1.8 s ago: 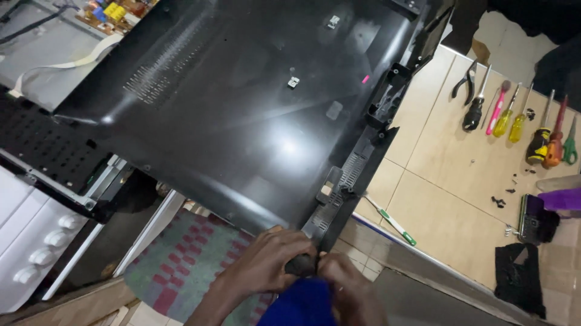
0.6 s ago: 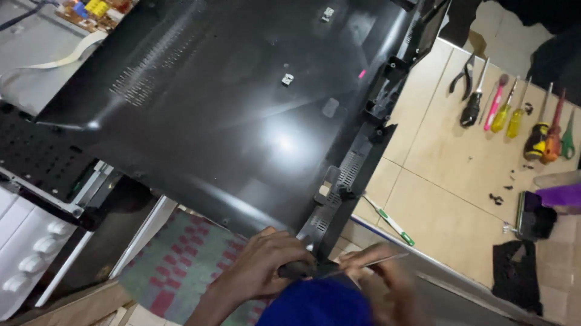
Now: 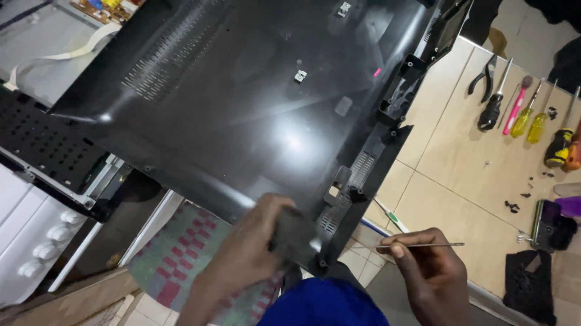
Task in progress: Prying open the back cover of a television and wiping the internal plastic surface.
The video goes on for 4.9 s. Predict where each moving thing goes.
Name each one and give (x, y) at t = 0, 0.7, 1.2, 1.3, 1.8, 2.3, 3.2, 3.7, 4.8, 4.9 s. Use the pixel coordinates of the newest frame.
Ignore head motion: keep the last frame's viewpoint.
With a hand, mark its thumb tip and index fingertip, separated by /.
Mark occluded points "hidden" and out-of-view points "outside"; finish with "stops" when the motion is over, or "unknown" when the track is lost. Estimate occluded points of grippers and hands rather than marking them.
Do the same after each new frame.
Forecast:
dark wiping cloth: (295, 237) (297, 248) (307, 265) (305, 264) (301, 263) (300, 256) (292, 247) (292, 262) (299, 262) (298, 262)
thin metal pick: (418, 245) (359, 226) (367, 238) (352, 251) hidden hidden hidden hidden hidden hidden
left hand: (285, 252)/(295, 218) (273, 246)/(304, 247) (304, 288)/(311, 265) (300, 286)/(314, 266) (290, 275)/(298, 268) (293, 282)/(298, 256) (305, 269)/(300, 249) (290, 292)/(303, 264) (282, 274)/(311, 258) (282, 274)/(309, 259)
right hand: (394, 250)/(396, 247) (344, 233)/(347, 226) (351, 247)/(349, 242) (343, 257)/(338, 254) (325, 263)/(321, 263) (328, 267)/(314, 268) (322, 260)/(314, 263) (337, 314)/(330, 300) (340, 291)/(329, 287) (335, 298)/(330, 294)

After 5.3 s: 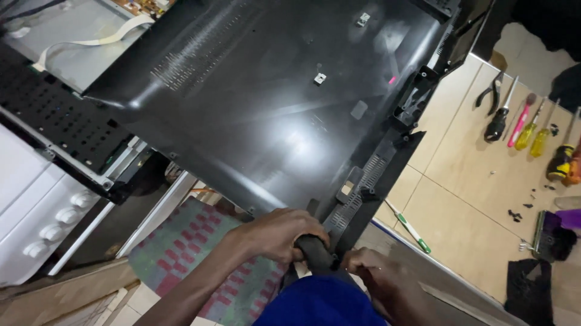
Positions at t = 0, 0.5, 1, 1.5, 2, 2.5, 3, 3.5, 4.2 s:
dark wiping cloth: (313, 249) (311, 251) (311, 256) (315, 255) (313, 254) (309, 202) (320, 245) (333, 244) (328, 222)
thin metal pick: hidden hidden hidden hidden hidden (447, 255) (378, 197) (371, 187) (369, 187)
left hand: (295, 259)/(321, 246) (297, 259)/(321, 249) (293, 258)/(328, 259) (298, 260)/(324, 249) (297, 261)/(324, 249) (317, 207)/(316, 199) (293, 243)/(330, 241) (326, 260)/(342, 248) (344, 235)/(332, 229)
right hand: (358, 277)/(349, 273) (358, 271)/(351, 267) (357, 279)/(347, 271) (357, 290)/(346, 280) (351, 285)/(348, 270) (434, 264)/(449, 259) (371, 199)/(377, 197) (362, 190)/(367, 184) (362, 190)/(372, 188)

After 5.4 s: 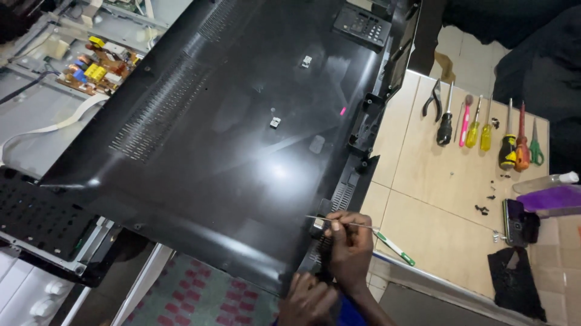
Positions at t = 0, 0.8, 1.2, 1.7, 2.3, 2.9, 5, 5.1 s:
black plastic TV back cover: (257, 107) (254, 114) (260, 110) (262, 108) (264, 105) (265, 105) hidden (270, 134)
dark wiping cloth: hidden (302, 276) (309, 264) (347, 157) (353, 155) (302, 137) hidden (295, 202)
thin metal pick: (341, 222) (369, 198) (383, 187) hidden hidden hidden hidden hidden
left hand: (330, 298)/(335, 289) (310, 283)/(299, 268) (311, 267)/(291, 239) (354, 186)/(355, 159) (360, 164)/(362, 154) (294, 156)/(296, 134) unknown
right hand: (336, 225)/(342, 221) (374, 199)/(384, 193) (365, 193)/(379, 175) (371, 191)/(383, 172) (371, 184)/(382, 165) (369, 185)/(382, 169) unknown

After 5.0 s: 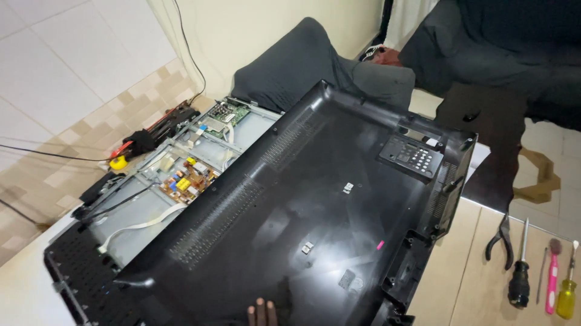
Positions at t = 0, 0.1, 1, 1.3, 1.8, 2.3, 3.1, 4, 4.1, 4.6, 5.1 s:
black plastic TV back cover: hidden (292, 232) (293, 201) (283, 210) (287, 212) (283, 208) (298, 199) stops
dark wiping cloth: hidden (303, 315) (342, 247) (356, 207) (359, 226) (408, 213) (412, 226) stops
thin metal pick: hidden hidden hidden hidden hidden hidden (505, 270) (431, 236) stops

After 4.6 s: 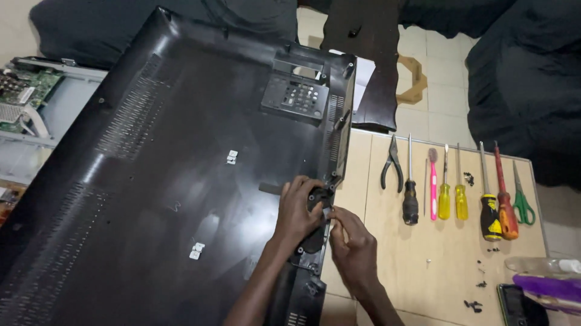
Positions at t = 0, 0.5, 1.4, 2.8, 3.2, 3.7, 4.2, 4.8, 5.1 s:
dark wiping cloth: (316, 220) (316, 218) (316, 217) (311, 219) (313, 207) (313, 208) (291, 213) (329, 225) (273, 191)
thin metal pick: (340, 226) (339, 228) (338, 227) hidden (330, 204) (364, 219) (415, 230) (415, 239) (411, 236)
left hand: (318, 208)/(321, 186) (318, 207)/(321, 187) (319, 211)/(318, 188) (328, 210)/(317, 185) (322, 218)/(321, 198) (307, 218)/(315, 190) (271, 197)/(277, 199) (305, 211)/(312, 213) (257, 199)/(258, 196)
right hand: (336, 229)/(332, 213) (337, 234)/(333, 220) (335, 230)/(328, 216) (324, 226)/(318, 215) (337, 207)/(334, 206) (382, 220)/(371, 217) (418, 232)/(414, 225) (421, 233)/(420, 245) (416, 227)/(416, 238)

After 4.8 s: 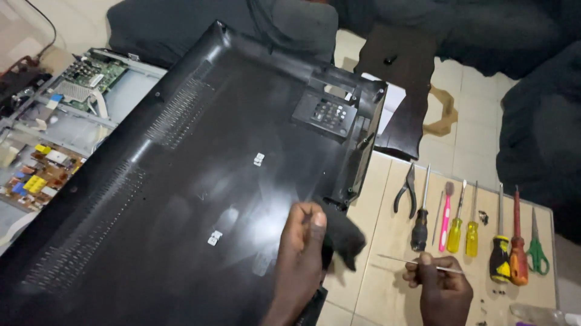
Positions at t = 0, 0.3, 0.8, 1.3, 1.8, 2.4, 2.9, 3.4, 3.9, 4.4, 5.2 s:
dark wiping cloth: (340, 234) (293, 195) (264, 205) (311, 213) (325, 213) stops
thin metal pick: (420, 264) (417, 260) (388, 224) (378, 222) (350, 205) (349, 207) (349, 200) (348, 204) (343, 221) (345, 217) (349, 211)
left hand: (319, 218)/(324, 221) (278, 199)/(278, 197) (292, 217)/(298, 222) (333, 235)/(337, 219) (331, 232)/(330, 199) (335, 238)/(338, 206) (329, 233)/(337, 205) (328, 236)/(335, 206) (327, 234)/(335, 211) (333, 232)/(334, 208) (337, 229)/(333, 206)
right hand: (427, 258)/(425, 270) (423, 253)/(422, 264) (382, 222)/(388, 225) (380, 228)/(386, 232) (352, 212)/(356, 212) (351, 214)/(354, 213) (357, 214)/(355, 210) (352, 210)/(354, 209) (351, 231)/(348, 231) (351, 210)/(348, 209) (353, 217)/(355, 215)

